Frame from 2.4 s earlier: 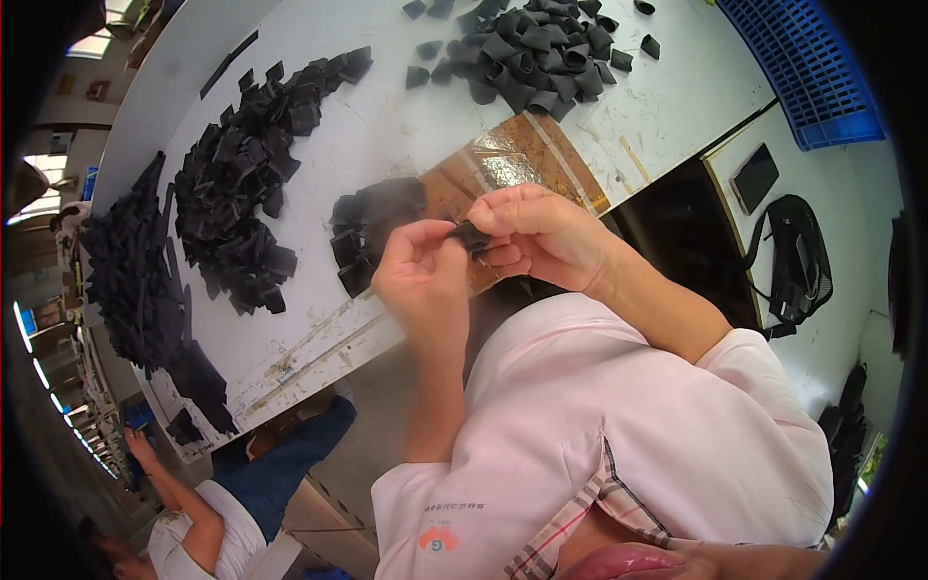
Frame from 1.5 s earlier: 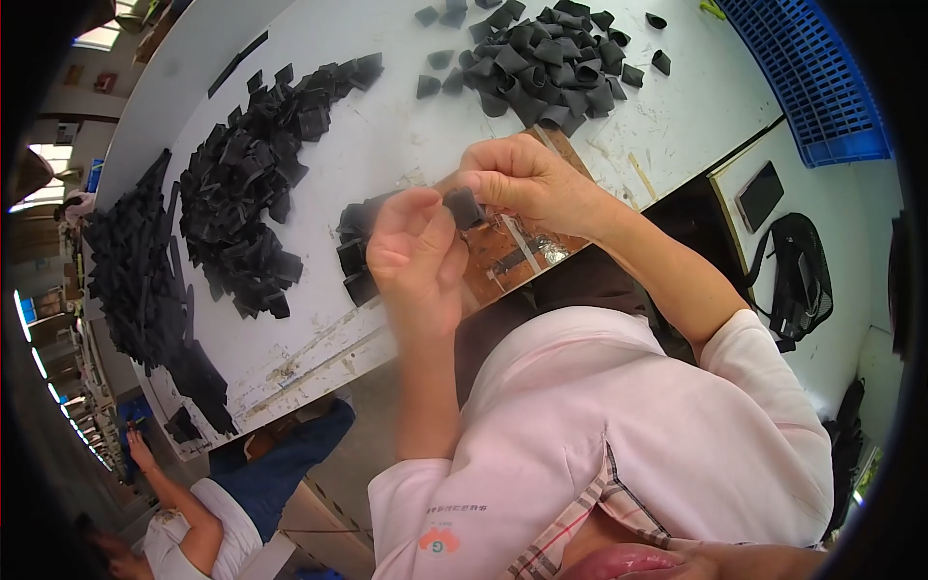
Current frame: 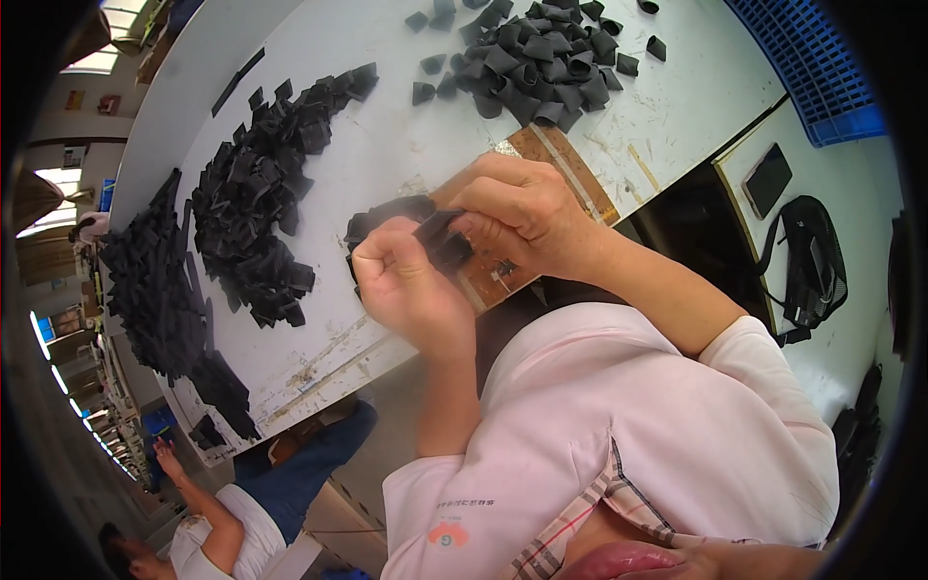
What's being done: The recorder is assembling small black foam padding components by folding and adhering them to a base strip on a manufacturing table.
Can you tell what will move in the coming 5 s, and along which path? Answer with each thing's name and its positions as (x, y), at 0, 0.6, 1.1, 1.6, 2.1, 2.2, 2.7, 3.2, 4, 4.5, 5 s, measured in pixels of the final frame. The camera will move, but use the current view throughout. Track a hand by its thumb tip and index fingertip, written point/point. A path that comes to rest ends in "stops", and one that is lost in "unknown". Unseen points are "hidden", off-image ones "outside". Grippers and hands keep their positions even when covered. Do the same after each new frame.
small black fabric sleeve piece: (439, 232) (437, 223) (434, 210) (458, 206) (505, 267) (510, 263) (513, 258) (527, 247) hidden hidden hidden
small black fabric sleeve piece: hidden hidden hidden hidden hidden hidden (448, 251) (448, 251) (520, 258) (530, 273) (486, 241)
left hand: (391, 240)/(401, 231) (406, 231)/(408, 217) (431, 211)/(427, 206) (469, 246)/(435, 223) (498, 262)/(493, 255) (497, 266)/(490, 259) (531, 272)/(516, 272) (488, 271)/(476, 286) (498, 268)/(499, 257) (497, 265)/(506, 263) (494, 257)/(493, 261)
right hand: (459, 227)/(461, 212) (455, 225)/(474, 212) (457, 214)/(452, 204) (493, 194)/(491, 217) (499, 234)/(501, 247) (498, 236)/(500, 251) (504, 230)/(503, 241) (522, 218)/(529, 235) (508, 220)/(507, 236) (504, 239)/(507, 246) (505, 257)/(505, 247)

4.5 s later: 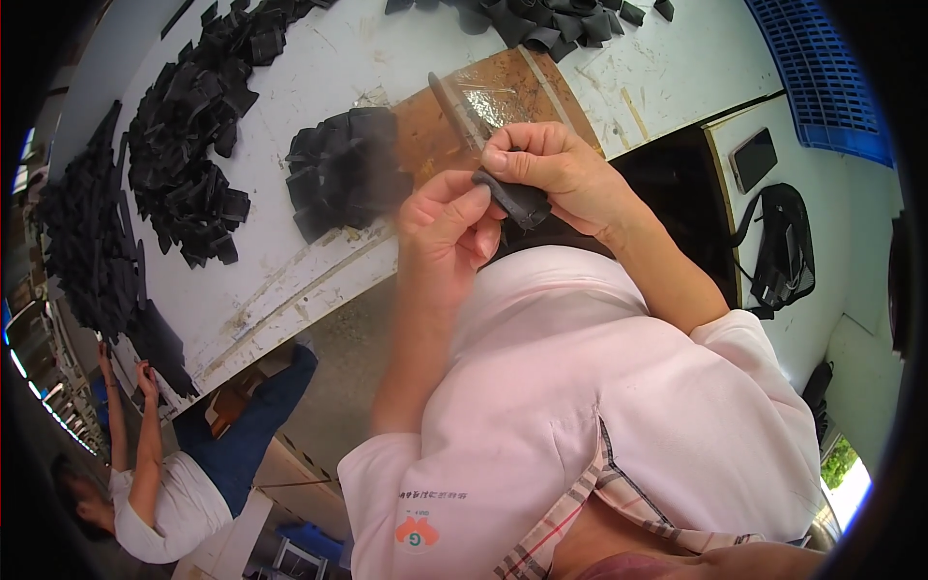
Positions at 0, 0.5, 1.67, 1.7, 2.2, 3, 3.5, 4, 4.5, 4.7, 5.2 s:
small black fabric sleeve piece: (516, 200) (464, 157) (432, 136) (435, 135) (453, 112) (390, 113) (410, 125) hidden hidden hidden hidden
small black fabric sleeve piece: hidden hidden hidden hidden hidden hidden hidden hidden (428, 145) (467, 168) (485, 176)
left hand: (474, 188)/(484, 187) (470, 178)/(469, 183) (393, 128)/(411, 109) (393, 128)/(409, 108) (425, 107)/(414, 87) (330, 135)/(342, 117) (359, 136)/(366, 128) (409, 138)/(392, 135) (437, 163)/(437, 155) (460, 191)/(463, 185) (440, 169)/(450, 161)
right hand: (487, 156)/(487, 167) (484, 179)/(486, 167) (464, 115)/(485, 143) (475, 103)/(491, 131) (450, 149)/(453, 89) (447, 121)/(438, 95) (451, 125)/(458, 114) (512, 77)/(493, 101) (465, 155)/(470, 169) (455, 157)/(457, 161) (482, 155)/(473, 152)

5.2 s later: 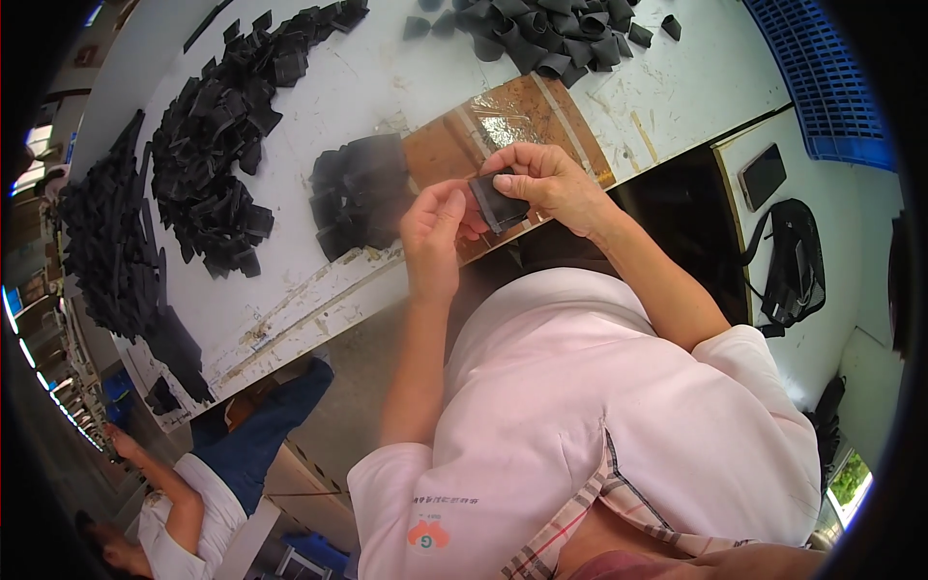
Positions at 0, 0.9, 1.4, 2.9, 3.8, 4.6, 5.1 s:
small black fabric sleeve piece: (500, 202) (500, 220) (470, 185) (443, 156) (405, 152) (433, 134) (475, 164)
left hand: (458, 195)/(468, 186) (477, 211)/(481, 203) (476, 206)/(473, 211) (401, 161)/(418, 125) (353, 167)/(363, 154) (406, 146)/(387, 125) (466, 187)/(456, 180)
right hand: (497, 182)/(489, 178) (494, 197)/(490, 181) (488, 213)/(490, 201) (443, 111)/(458, 149) (457, 156)/(443, 126) (479, 135)/(475, 124) (506, 181)/(505, 200)

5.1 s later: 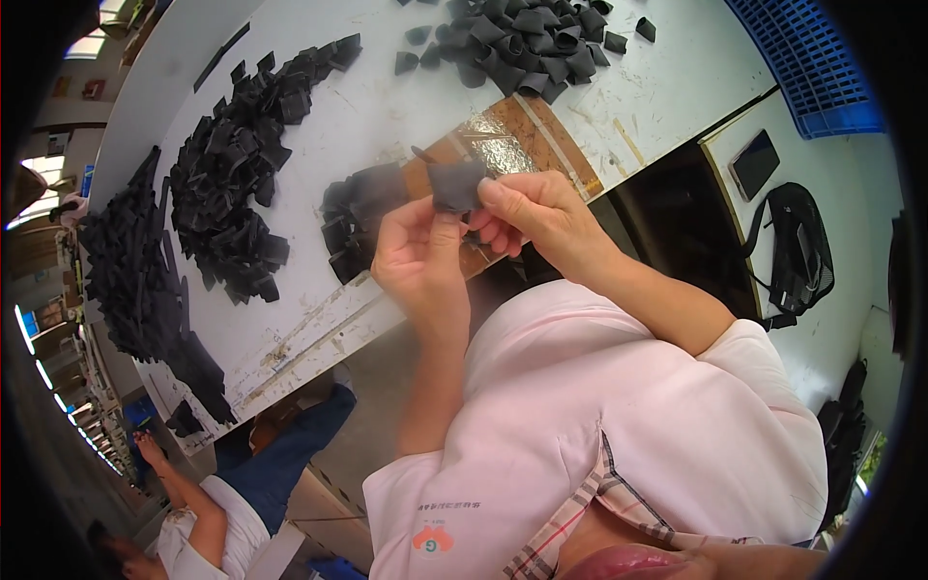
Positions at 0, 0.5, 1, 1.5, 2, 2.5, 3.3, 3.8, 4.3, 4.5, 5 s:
small black fabric sleeve piece: (457, 186) (488, 215) (496, 69) hidden hidden hidden hidden hidden hidden hidden hidden
small black fabric sleeve piece: (478, 226) (478, 226) (478, 226) (493, 212) (534, 199) (517, 205) (480, 212) (409, 183) (422, 162) (428, 164) (390, 168)
left hand: (450, 206)/(442, 201) (454, 219)/(450, 201) (469, 230)/(446, 210) (479, 219)/(484, 221) (486, 216)/(500, 213) (504, 216)/(499, 214) (479, 223)/(465, 202) (389, 194)/(388, 168) (404, 168)/(381, 136) (426, 166)/(413, 142) (358, 189)/(359, 182)
right hand: (484, 197)/(488, 215) (486, 196)/(484, 206) (508, 80)/(502, 91) (520, 198)/(510, 199) (531, 179)/(528, 193) (514, 195)/(517, 192) (497, 198)/(498, 197) (421, 143)/(454, 169) (435, 141)/(455, 135) (446, 203)/(450, 141) (441, 181)/(451, 162)

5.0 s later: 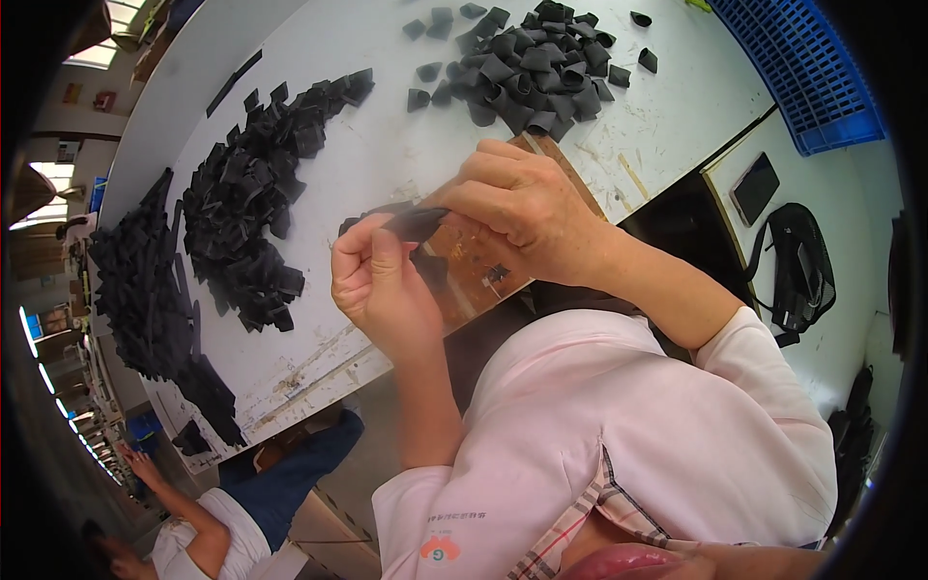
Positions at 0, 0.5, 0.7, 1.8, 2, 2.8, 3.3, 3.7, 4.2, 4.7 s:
small black fabric sleeve piece: (431, 270) (431, 270) (433, 273) (504, 271) (490, 262) (469, 270) (453, 235) (458, 213) (444, 213) (444, 210)
left hand: (380, 235)/(381, 228) (406, 235)/(405, 227) (446, 267)/(427, 257) (485, 280)/(484, 269) (488, 272)/(484, 269) (465, 262)/(452, 252) (422, 230)/(427, 205) (441, 215)/(430, 192) (439, 213)/(431, 195) (443, 208)/(438, 192)
right hand: (458, 228)/(468, 211) (471, 191)/(468, 190) (504, 123)/(486, 143) (498, 229)/(500, 244) (495, 251)/(506, 227) (492, 248)/(491, 258) (448, 195)/(463, 224) (459, 230)/(461, 189) (460, 222)/(461, 207) (460, 216)/(457, 206)

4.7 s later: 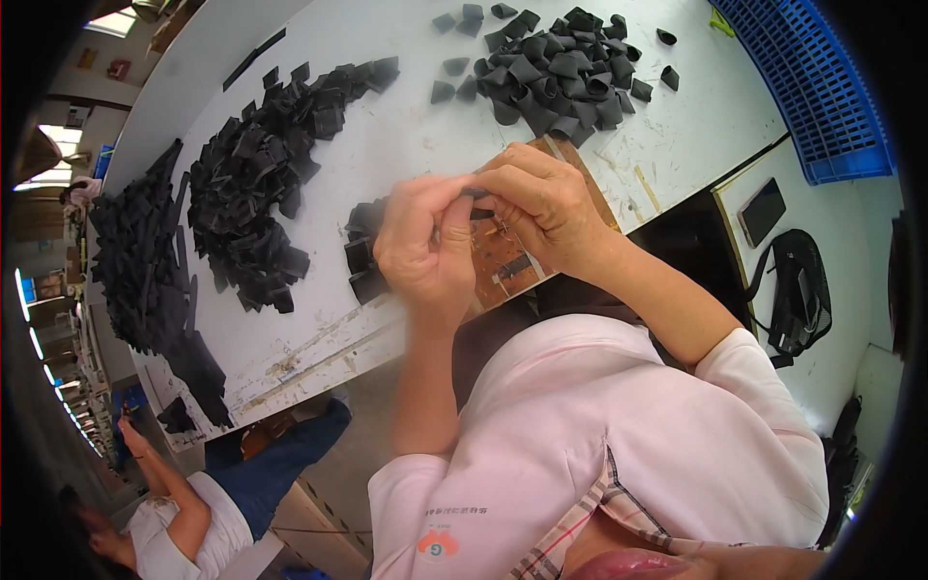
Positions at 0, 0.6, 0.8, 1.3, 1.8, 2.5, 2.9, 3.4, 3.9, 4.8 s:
small black fabric sleeve piece: (476, 196) (443, 209) (465, 216) (474, 199) (459, 211) (490, 197) (473, 200) (526, 193) (512, 246) hidden
left hand: (470, 196)/(467, 178) (408, 219)/(412, 204) (432, 227)/(432, 211) (464, 206)/(455, 196) (445, 209)/(446, 203) (459, 197)/(464, 181) (462, 204)/(452, 202) (485, 240)/(466, 212) (494, 249)/(486, 248) (434, 202)/(421, 199)
right hand: (485, 205)/(483, 195) (487, 207)/(470, 192) (502, 201)/(487, 189) (483, 205)/(485, 196) (488, 219)/(495, 206) (491, 215)/(492, 189) (494, 210)/(494, 201) (534, 215)/(519, 228) (524, 259)/(512, 268) (556, 193)/(550, 191)

